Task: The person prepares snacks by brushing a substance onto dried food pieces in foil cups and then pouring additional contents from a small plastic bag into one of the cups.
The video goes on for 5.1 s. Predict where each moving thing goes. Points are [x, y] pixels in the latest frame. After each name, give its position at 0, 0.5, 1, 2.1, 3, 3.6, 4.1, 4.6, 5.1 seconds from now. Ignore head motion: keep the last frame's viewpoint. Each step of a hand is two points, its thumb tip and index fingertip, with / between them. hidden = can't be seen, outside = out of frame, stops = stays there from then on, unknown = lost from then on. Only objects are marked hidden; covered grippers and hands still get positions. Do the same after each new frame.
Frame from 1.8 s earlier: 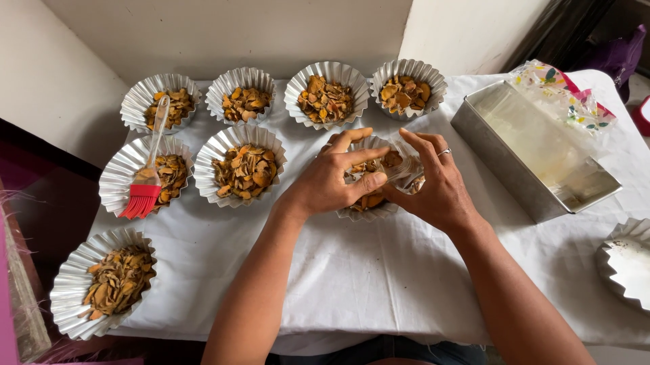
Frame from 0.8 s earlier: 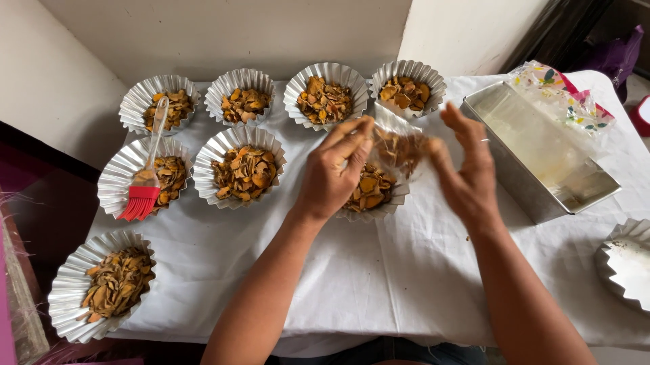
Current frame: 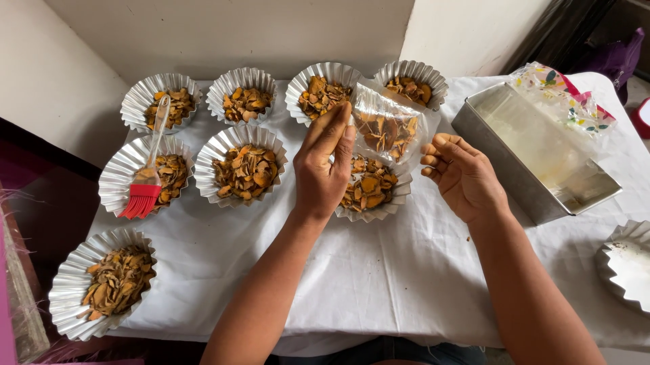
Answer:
small clear plastic bag: [387, 126] [396, 126] [408, 134] [447, 137] [427, 150] [417, 160] [416, 161] [402, 167] [406, 164]
left hand: [351, 129]/[351, 104] [360, 133]/[360, 105] [381, 153]/[380, 143] [387, 153]/[382, 124] [376, 194]/[367, 162] [370, 187]/[354, 175] [377, 175]/[363, 157] [382, 163]/[378, 166] [377, 150]/[381, 148]
right hand: [440, 141]/[435, 140] [437, 143]/[433, 149] [449, 134]/[440, 151] [417, 151]/[464, 115] [407, 176]/[437, 123] [403, 188]/[420, 130] [408, 186]/[422, 129] [396, 193]/[405, 136] [399, 189]/[415, 128]

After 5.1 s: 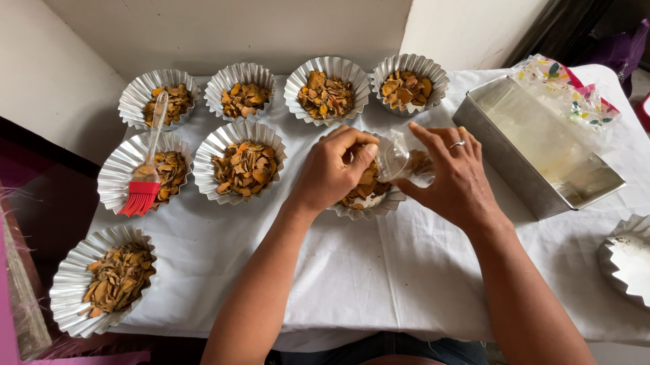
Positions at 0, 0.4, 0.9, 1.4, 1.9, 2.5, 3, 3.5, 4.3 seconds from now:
small clear plastic bag: [404, 160] [415, 151] [413, 151] [406, 155] [404, 158] [397, 160] [396, 165] [395, 166] [395, 171]
handful of dried orange slices: hidden hidden hidden [361, 135] [382, 157] hidden hidden hidden hidden
left hand: [374, 146]/[379, 144] [375, 177]/[365, 160] [372, 185]/[359, 172] [377, 144]/[364, 155] [384, 147]/[386, 142] [410, 192]/[398, 167] [415, 201]/[401, 175] [410, 195]/[406, 174] [349, 188]/[347, 178]
right hand: [398, 185]/[414, 123] [406, 177]/[426, 121] [406, 178]/[425, 121] [402, 179]/[418, 120] [394, 181]/[415, 124] [397, 184]/[410, 128] [398, 196]/[403, 134] [395, 196]/[398, 131] [386, 197]/[402, 129]

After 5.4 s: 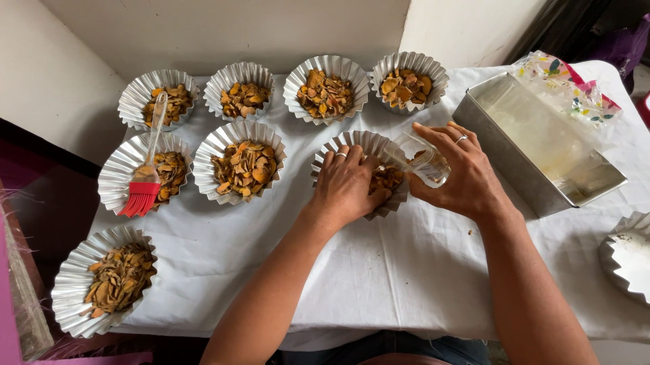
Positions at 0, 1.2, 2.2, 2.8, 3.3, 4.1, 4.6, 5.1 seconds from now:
small clear plastic bag: [417, 160] [400, 162] [395, 161] [400, 161] [403, 162] [451, 136] [427, 140] [422, 144]
left hand: [389, 192]/[375, 167] [376, 165]/[374, 151] [364, 151]/[372, 138] [384, 150]/[390, 128] [410, 184]/[408, 154] [372, 158]/[372, 143] [382, 193]/[375, 182] [364, 184]/[363, 180]
right hand: [405, 185]/[416, 128] [388, 184]/[399, 128] [391, 182]/[400, 127] [388, 183]/[403, 126] [390, 187]/[408, 123] [409, 149]/[463, 114] [395, 166]/[441, 113] [390, 177]/[432, 114]

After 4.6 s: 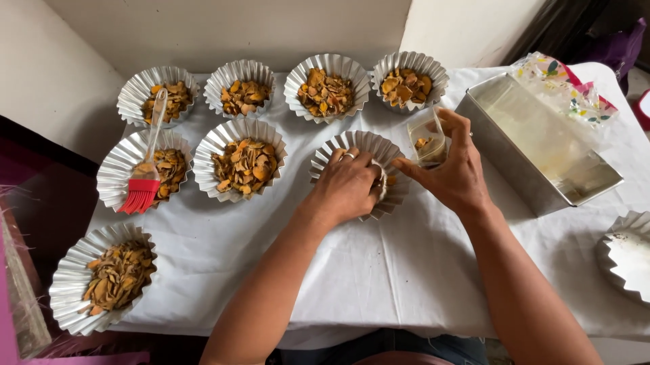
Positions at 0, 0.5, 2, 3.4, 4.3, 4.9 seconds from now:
small clear plastic bag: [428, 140] [422, 144] [404, 159] [404, 152] [399, 159] [404, 158]
left hand: [382, 192]/[375, 181] [364, 183]/[363, 179] [395, 162]/[396, 159] [393, 167]/[397, 157] [396, 180]/[394, 164] [388, 156]/[386, 157]
right hand: [396, 165]/[442, 112] [391, 176]/[432, 113] [384, 184]/[405, 121] [394, 179]/[418, 111] [391, 194]/[405, 126] [395, 181]/[414, 152]

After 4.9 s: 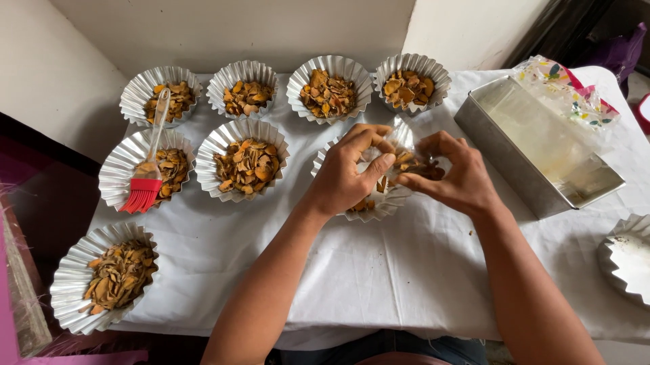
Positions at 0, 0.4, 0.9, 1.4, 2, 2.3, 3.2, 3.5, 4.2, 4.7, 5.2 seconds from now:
small clear plastic bag: [408, 157] [415, 163] [417, 159] [426, 152] [435, 138] [425, 153] [407, 160] [405, 163] [405, 161] [407, 160] [405, 165]
handful of dried orange slices: hidden hidden hidden hidden hidden hidden [358, 145] [367, 155] [372, 157] [386, 158] [384, 159]
left hand: [393, 155]/[390, 156] [397, 161]/[388, 160] [398, 163]/[407, 153] [411, 176]/[417, 153] [357, 162]/[354, 154] [362, 203]/[347, 186] [383, 147]/[378, 153] [393, 159]/[381, 145] [391, 154]/[386, 146] [385, 146]/[388, 145] [390, 156]/[387, 152]
right hand: [399, 180]/[418, 151] [405, 164]/[410, 170] [401, 192]/[419, 129] [404, 176]/[433, 109] [412, 166]/[439, 107] [407, 177]/[426, 108] [389, 185]/[417, 115] [384, 185]/[411, 119] [386, 184]/[414, 118] [386, 183]/[418, 114] [387, 188]/[412, 120]

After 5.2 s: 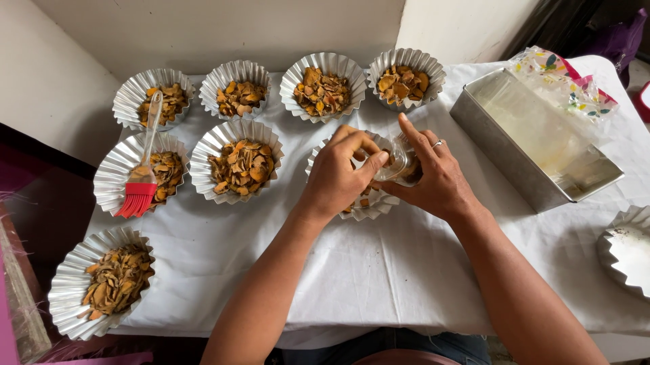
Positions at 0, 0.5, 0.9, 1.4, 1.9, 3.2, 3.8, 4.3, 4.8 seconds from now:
small clear plastic bag: [400, 162] [401, 163] [400, 162] [405, 158] [409, 154] [412, 150] [411, 153] [402, 155] [402, 158]
handful of dried orange slices: hidden hidden hidden hidden hidden hidden hidden [364, 138] [382, 139]
left hand: [384, 153]/[381, 149] [394, 155]/[384, 166] [406, 173]/[403, 170] [408, 177]/[404, 165] [379, 149]/[384, 150] [376, 196]/[375, 169] [356, 184]/[361, 180] [368, 149]/[370, 143] [389, 146]/[385, 132]
right hand: [382, 186]/[406, 117] [384, 185]/[405, 117] [385, 183]/[404, 117] [391, 179]/[413, 114] [391, 178]/[420, 107] [389, 175]/[421, 105] [390, 178]/[418, 107] [391, 173]/[416, 109] [382, 178]/[409, 111]

